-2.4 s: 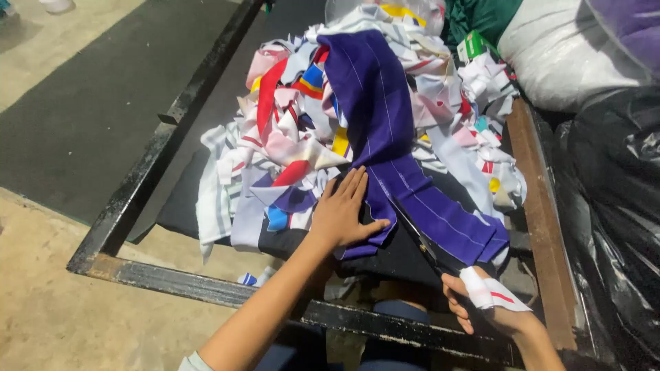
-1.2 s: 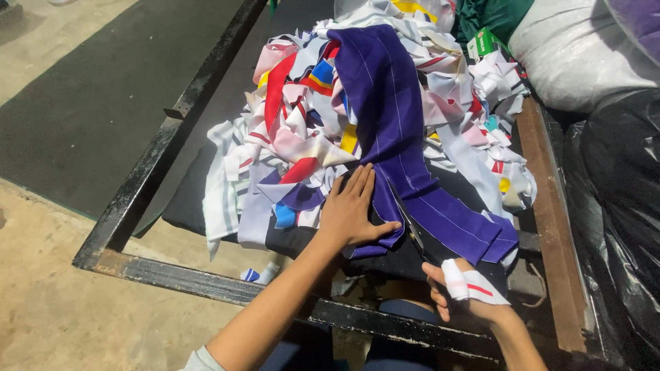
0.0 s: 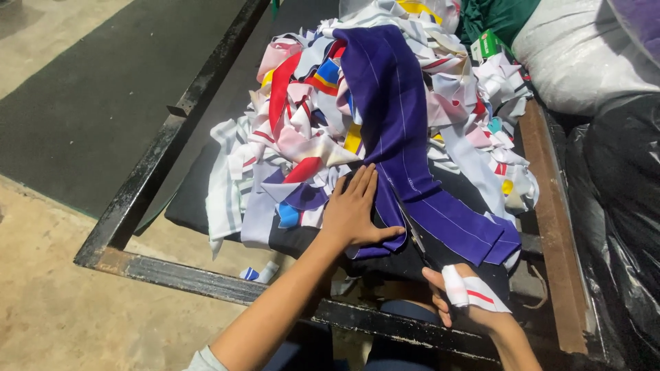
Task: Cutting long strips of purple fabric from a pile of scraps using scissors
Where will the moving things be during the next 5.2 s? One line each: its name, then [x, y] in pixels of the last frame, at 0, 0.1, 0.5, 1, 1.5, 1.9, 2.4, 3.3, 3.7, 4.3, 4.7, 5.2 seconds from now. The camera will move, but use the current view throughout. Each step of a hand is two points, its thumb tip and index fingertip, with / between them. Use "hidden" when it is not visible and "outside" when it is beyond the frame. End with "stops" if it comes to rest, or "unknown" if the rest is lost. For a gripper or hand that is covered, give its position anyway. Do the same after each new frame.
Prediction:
large black scissors: [418, 241] [417, 242] [415, 242] [414, 240] [413, 241] [410, 234] [407, 230] [403, 225] [402, 223] [398, 216] [399, 215] [398, 210]
right hand: [419, 272]/[446, 303] [420, 269]/[445, 300] [420, 269]/[430, 296] [417, 268]/[441, 300] [415, 269]/[437, 296] [411, 262]/[428, 289] [406, 257]/[429, 279] [399, 253]/[425, 277] [398, 250]/[420, 272] [392, 240]/[402, 260] [392, 238]/[405, 259] [393, 223]/[407, 261]

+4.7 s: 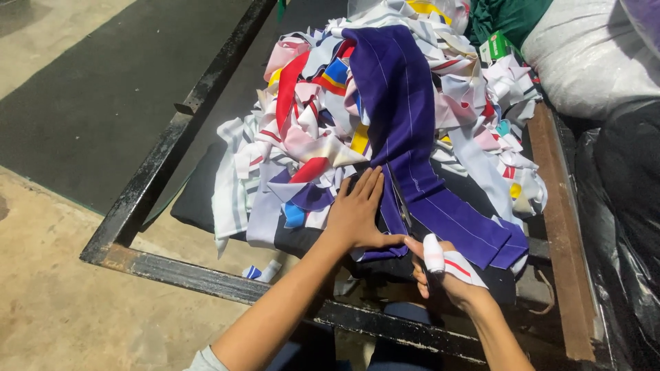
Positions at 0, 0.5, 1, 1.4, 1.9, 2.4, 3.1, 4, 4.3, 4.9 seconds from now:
large black scissors: [407, 217] [406, 213] [404, 213] [406, 217] [405, 216] [407, 222] [503, 227] [511, 202] [468, 193] [493, 192]
purple pinstriped fabric piece: [408, 156] [408, 154] [407, 154] [408, 157] [406, 157] [407, 159] [399, 158] [417, 180] [415, 176] [431, 191]
left hand: [406, 240]/[381, 173] [406, 243]/[382, 178] [406, 242]/[382, 177] [406, 243]/[382, 178] [406, 241]/[383, 175] [406, 241]/[383, 176] [464, 260]/[456, 210] [403, 286]/[402, 214] [413, 170]/[387, 139] [420, 162]/[404, 141]
right hand: [400, 241]/[412, 262] [401, 226]/[414, 264] [397, 233]/[417, 266] [402, 234]/[416, 268] [401, 238]/[410, 261] [399, 246]/[418, 273] [476, 264]/[479, 275] [488, 221]/[491, 228] [455, 229]/[455, 235] [474, 223]/[472, 231]

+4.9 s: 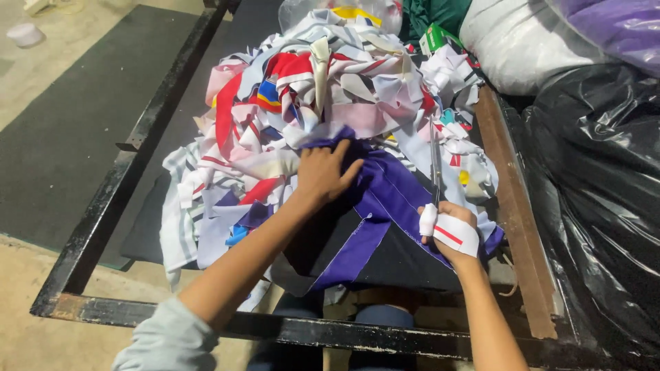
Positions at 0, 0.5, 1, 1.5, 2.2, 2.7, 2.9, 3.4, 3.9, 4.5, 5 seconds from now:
large black scissors: [436, 181] [435, 183] [442, 199] [467, 186] [470, 218] [438, 302] [432, 290] [426, 285] [425, 283] [421, 279] [418, 273]
purple pinstriped fabric piece: [379, 189] [368, 183] [421, 163] [407, 178] [403, 188] [403, 192] [402, 191] stops
left hand: [362, 162]/[347, 144] [312, 119]/[302, 73] [410, 67]/[421, 15] [383, 235]/[394, 200] [392, 252]/[386, 192] [395, 254]/[370, 182] stops
right hand: [423, 214]/[423, 223] [417, 218]/[418, 224] [425, 218]/[435, 227] [447, 216]/[446, 220] [453, 244]/[455, 263] [466, 353]/outside [466, 316]/[453, 358] [432, 321]/[449, 353] [439, 318]/[444, 343] [428, 313]/[445, 347] [423, 305]/[436, 338]

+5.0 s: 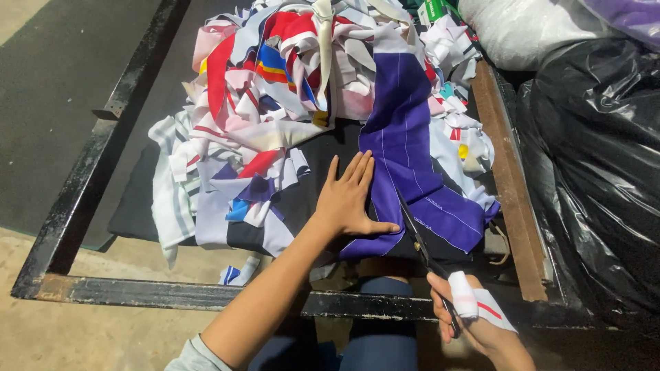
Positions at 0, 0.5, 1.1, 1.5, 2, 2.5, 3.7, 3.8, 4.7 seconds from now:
large black scissors: [422, 246] [418, 241] [414, 238] [412, 232] [409, 226] [406, 219] [397, 204] [397, 204] [391, 192]
right hand: [427, 277]/[440, 307] [419, 269]/[432, 303] [415, 266]/[433, 299] [411, 260]/[425, 292] [407, 252]/[423, 282] [403, 243]/[418, 271] [389, 225]/[402, 254] [390, 225]/[402, 254] [380, 209]/[390, 239]

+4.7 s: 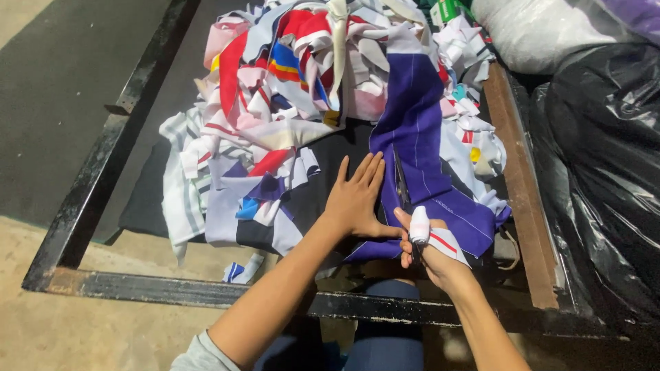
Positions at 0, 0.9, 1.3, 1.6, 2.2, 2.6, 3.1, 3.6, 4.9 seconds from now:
large black scissors: [403, 193] [401, 183] [400, 178] [399, 175] [401, 177] [452, 220] [459, 166] [475, 177] [419, 235]
purple pinstriped fabric piece: [417, 164] [417, 163] [417, 163] [419, 163] [418, 164] [403, 173] [402, 181] [398, 170] [401, 184]
right hand: [392, 210]/[400, 240] [387, 195]/[393, 224] [386, 190]/[391, 218] [385, 185]/[390, 214] [390, 189]/[390, 217] [462, 262]/[462, 286] [439, 182]/[441, 208] [452, 194]/[458, 226] [446, 252]/[438, 281]

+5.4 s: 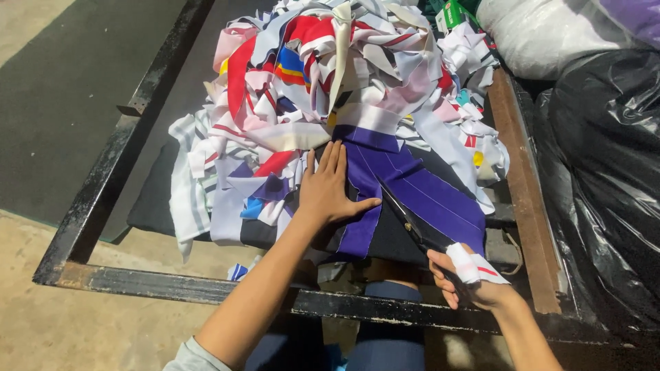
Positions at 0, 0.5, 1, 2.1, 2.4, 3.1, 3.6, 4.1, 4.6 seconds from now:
large black scissors: [412, 230] [407, 226] [406, 227] [395, 210] [391, 206] [385, 198] [400, 215] [436, 152] [460, 190]
left hand: [380, 202]/[343, 145] [381, 204]/[341, 145] [381, 206]/[341, 146] [379, 211]/[341, 150] [379, 212]/[341, 150] [378, 214]/[341, 151] [377, 213]/[338, 147] [371, 160]/[371, 135] [388, 190]/[370, 148]
right hand: [433, 257]/[442, 269] [418, 252]/[444, 271] [419, 250]/[432, 271] [407, 233]/[411, 249] [400, 224]/[409, 248] [391, 215]/[404, 243] [410, 244]/[436, 263] [431, 169]/[428, 192] [457, 218]/[461, 240]

